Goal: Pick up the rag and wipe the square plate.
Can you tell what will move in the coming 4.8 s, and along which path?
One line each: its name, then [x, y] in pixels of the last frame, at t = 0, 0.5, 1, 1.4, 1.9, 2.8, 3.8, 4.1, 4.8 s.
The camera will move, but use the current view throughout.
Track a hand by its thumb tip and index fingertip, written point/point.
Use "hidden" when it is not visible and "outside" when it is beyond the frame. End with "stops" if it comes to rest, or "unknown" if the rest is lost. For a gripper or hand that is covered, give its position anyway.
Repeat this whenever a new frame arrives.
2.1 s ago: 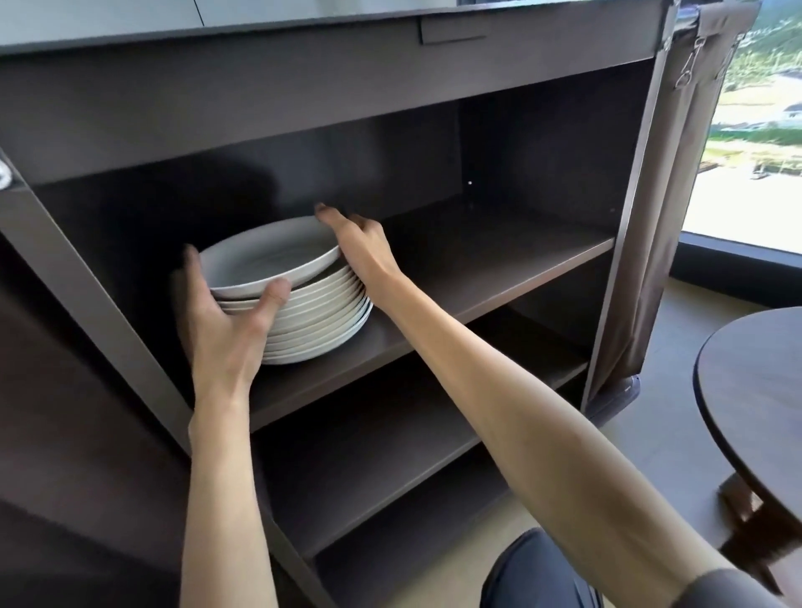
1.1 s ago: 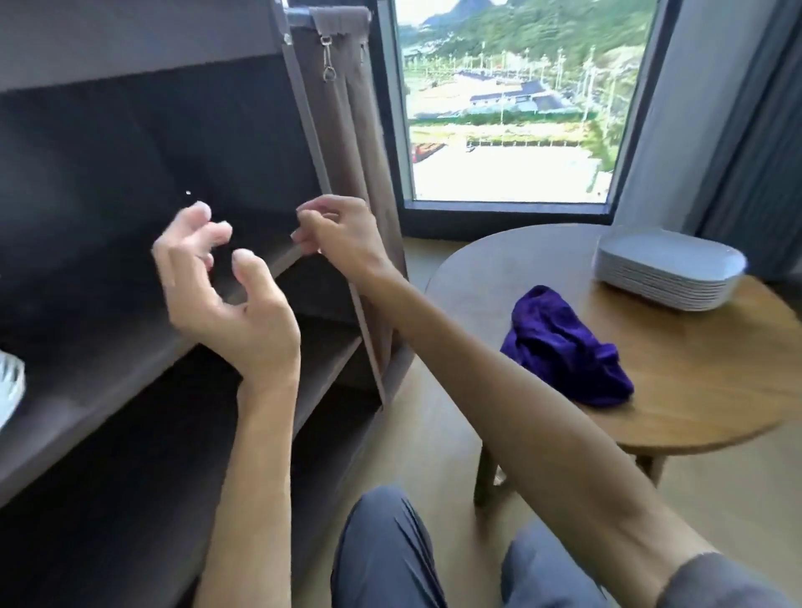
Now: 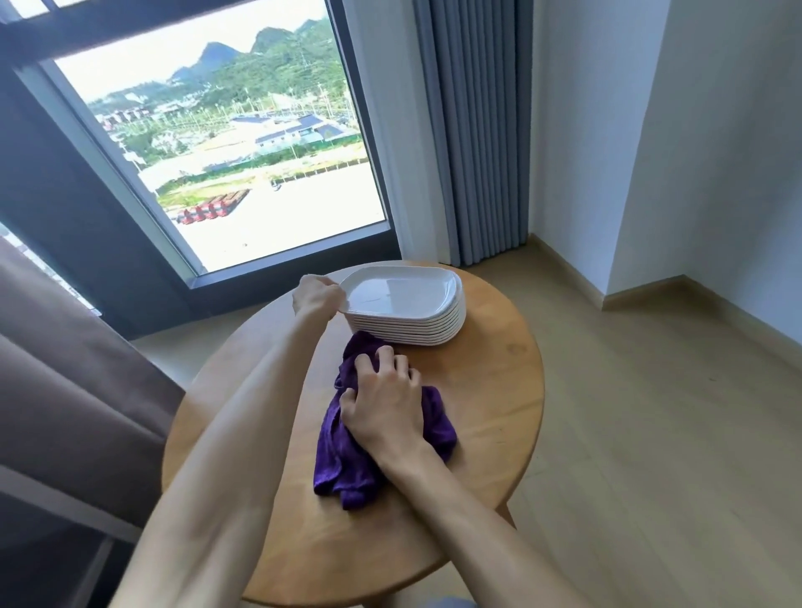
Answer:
purple rag: [370, 426] [373, 423] [325, 414] [262, 475] [272, 439] [234, 513] [245, 519] [220, 509] [289, 463]
white rounded rectangular plate: [399, 292] [340, 303] [246, 386] [230, 397] [206, 419] [188, 428] [160, 428] [212, 410] [132, 427]
left hand: [336, 303]/[342, 294] [294, 334]/[301, 314] [203, 403]/[229, 383] [117, 431]/[208, 398] [165, 435]/[189, 409] [100, 442]/[165, 405] [123, 452]/[125, 414] [110, 417]/[196, 394] [90, 434]/[95, 395]
right hand: [351, 388]/[362, 371] [357, 378]/[369, 361] [312, 324]/[301, 329] [185, 457]/[169, 445] [227, 370]/[219, 345] [136, 457]/[116, 449] [198, 443]/[224, 469] [153, 434]/[154, 440] [247, 383]/[262, 389]

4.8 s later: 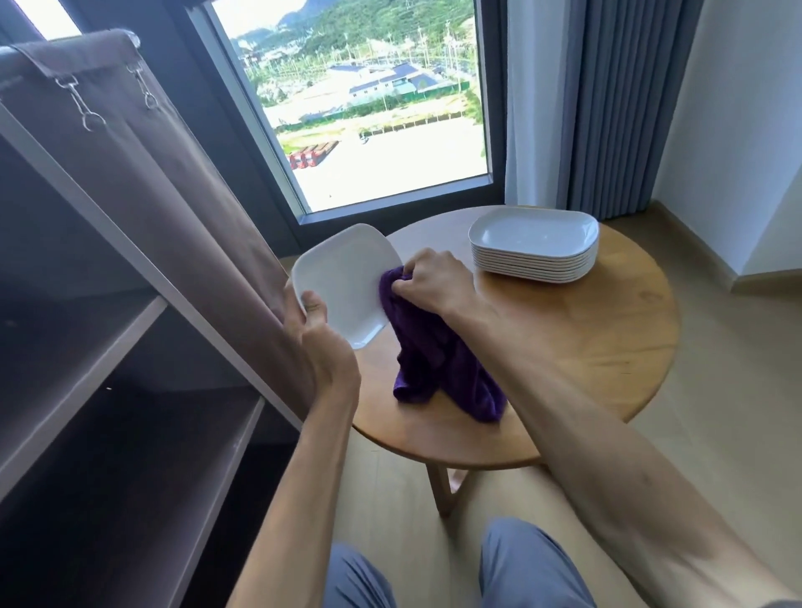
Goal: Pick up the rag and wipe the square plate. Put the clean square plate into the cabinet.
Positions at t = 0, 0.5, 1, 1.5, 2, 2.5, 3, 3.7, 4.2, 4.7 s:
purple rag: [435, 351] [393, 337] [412, 360] [430, 358] [409, 366] [416, 346] [431, 374] stops
white rounded rectangular plate: [350, 286] [379, 284] [352, 323] [355, 307] [355, 278] [357, 279] [361, 280] [450, 261] [180, 305] outside
left hand: [304, 294]/[310, 265] [343, 319]/[338, 301] [318, 285]/[322, 288] [367, 280]/[388, 261] [366, 236]/[385, 245] unknown
right hand: [400, 285]/[410, 292] [379, 298]/[369, 275] [374, 336]/[375, 316] [400, 247]/[392, 253] [385, 265]/[369, 258] [381, 228]/[382, 220] [417, 278]/[423, 301] [481, 235]/[469, 219] [279, 240]/[259, 244] outside

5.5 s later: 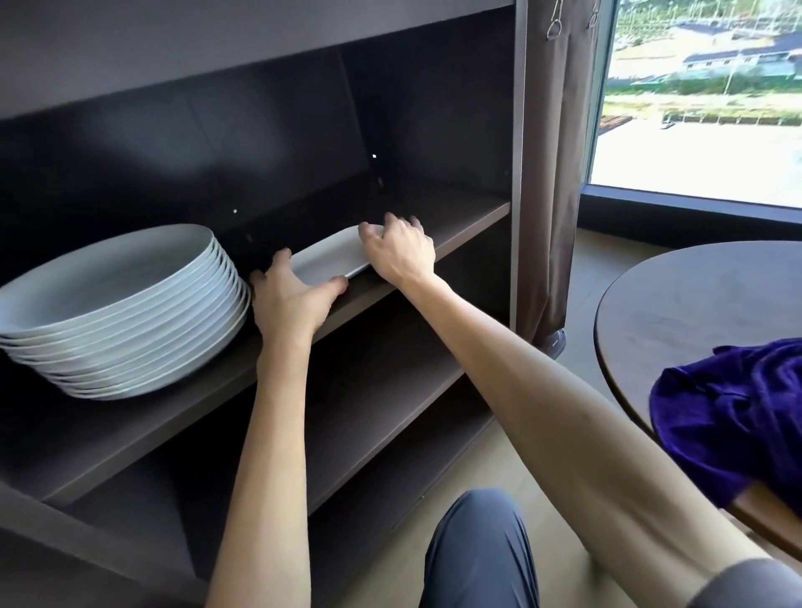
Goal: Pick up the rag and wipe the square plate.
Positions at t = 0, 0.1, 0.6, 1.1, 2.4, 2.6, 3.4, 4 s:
purple rag: [736, 416] [736, 416] [736, 416] outside outside outside outside [763, 397]
white rounded rectangular plate: [332, 256] [333, 255] [412, 243] stops
white rounded rectangular plate: outside outside outside outside outside outside [769, 298] outside
left hand: [343, 274]/[284, 244] [345, 279]/[291, 244] [633, 246]/[633, 225] outside [790, 270]/outside [779, 272]/outside [698, 288]/[707, 282] [747, 256]/[747, 267]
right hand: [371, 223]/[380, 236] [384, 219]/[395, 209] [669, 319]/[674, 314] outside outside outside outside [745, 328]/[736, 326]

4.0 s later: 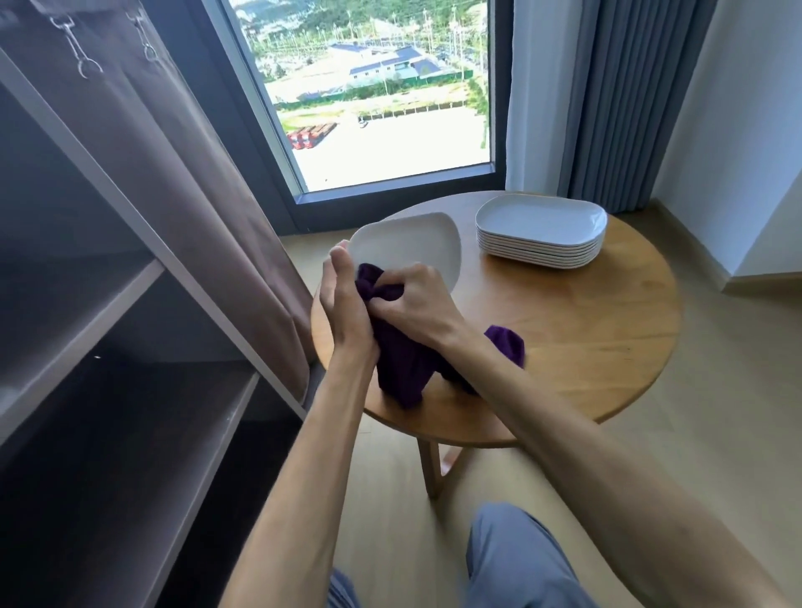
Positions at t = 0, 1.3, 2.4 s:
purple rag: [411, 345] [432, 314] [419, 316]
white rounded rectangular plate: [403, 257] [377, 252] [343, 236]
left hand: [341, 247]/[360, 249] [347, 298]/[342, 288] [298, 255]/[314, 229]
right hand: [374, 301]/[371, 300] [401, 286]/[406, 289] [376, 246]/[383, 255]

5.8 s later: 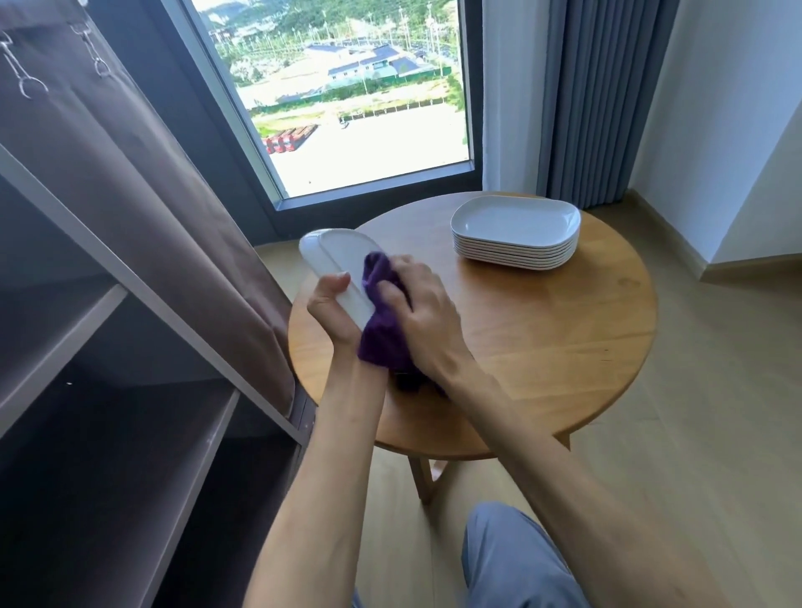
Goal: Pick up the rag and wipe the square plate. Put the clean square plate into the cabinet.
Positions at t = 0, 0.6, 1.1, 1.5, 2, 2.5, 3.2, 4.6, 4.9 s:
purple rag: [386, 320] [438, 290] [432, 269] [400, 334] [402, 336] [414, 318] [429, 330] stops
white rounded rectangular plate: hidden [392, 289] [403, 279] [354, 253] [316, 276] [390, 297] [323, 289] outside outside
right hand: [383, 278]/[381, 259] [423, 259]/[423, 217] [415, 208]/[428, 212] [360, 234]/[340, 223] [364, 313]/[364, 315] [370, 239]/[367, 240] [450, 276]/[460, 262] outside outside

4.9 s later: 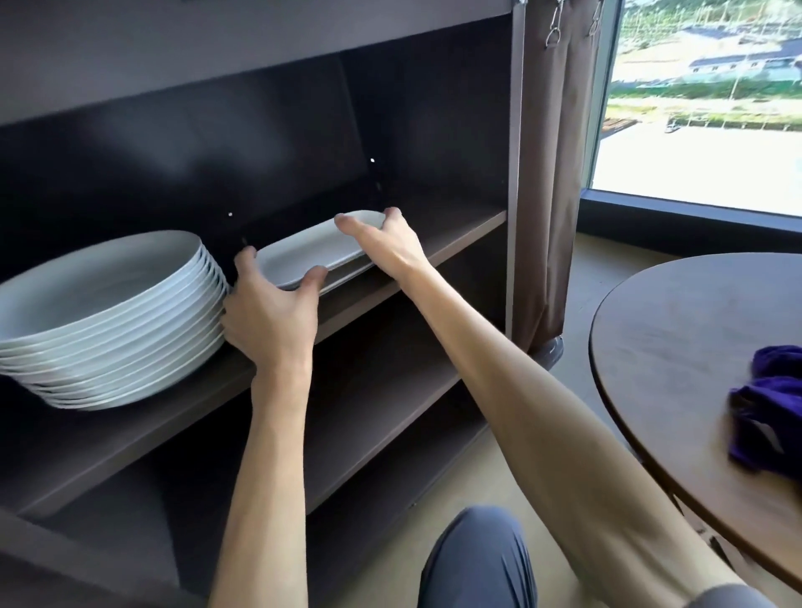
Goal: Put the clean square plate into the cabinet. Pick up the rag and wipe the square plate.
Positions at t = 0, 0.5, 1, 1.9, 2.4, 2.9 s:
purple rag: [771, 411] [771, 411] [771, 411] outside outside outside
left hand: [318, 262]/[249, 250] [335, 268]/[281, 257] [337, 280]/[301, 267] outside outside outside
right hand: [338, 211]/[383, 214] [368, 230]/[387, 243] [377, 225]/[389, 223] outside outside outside

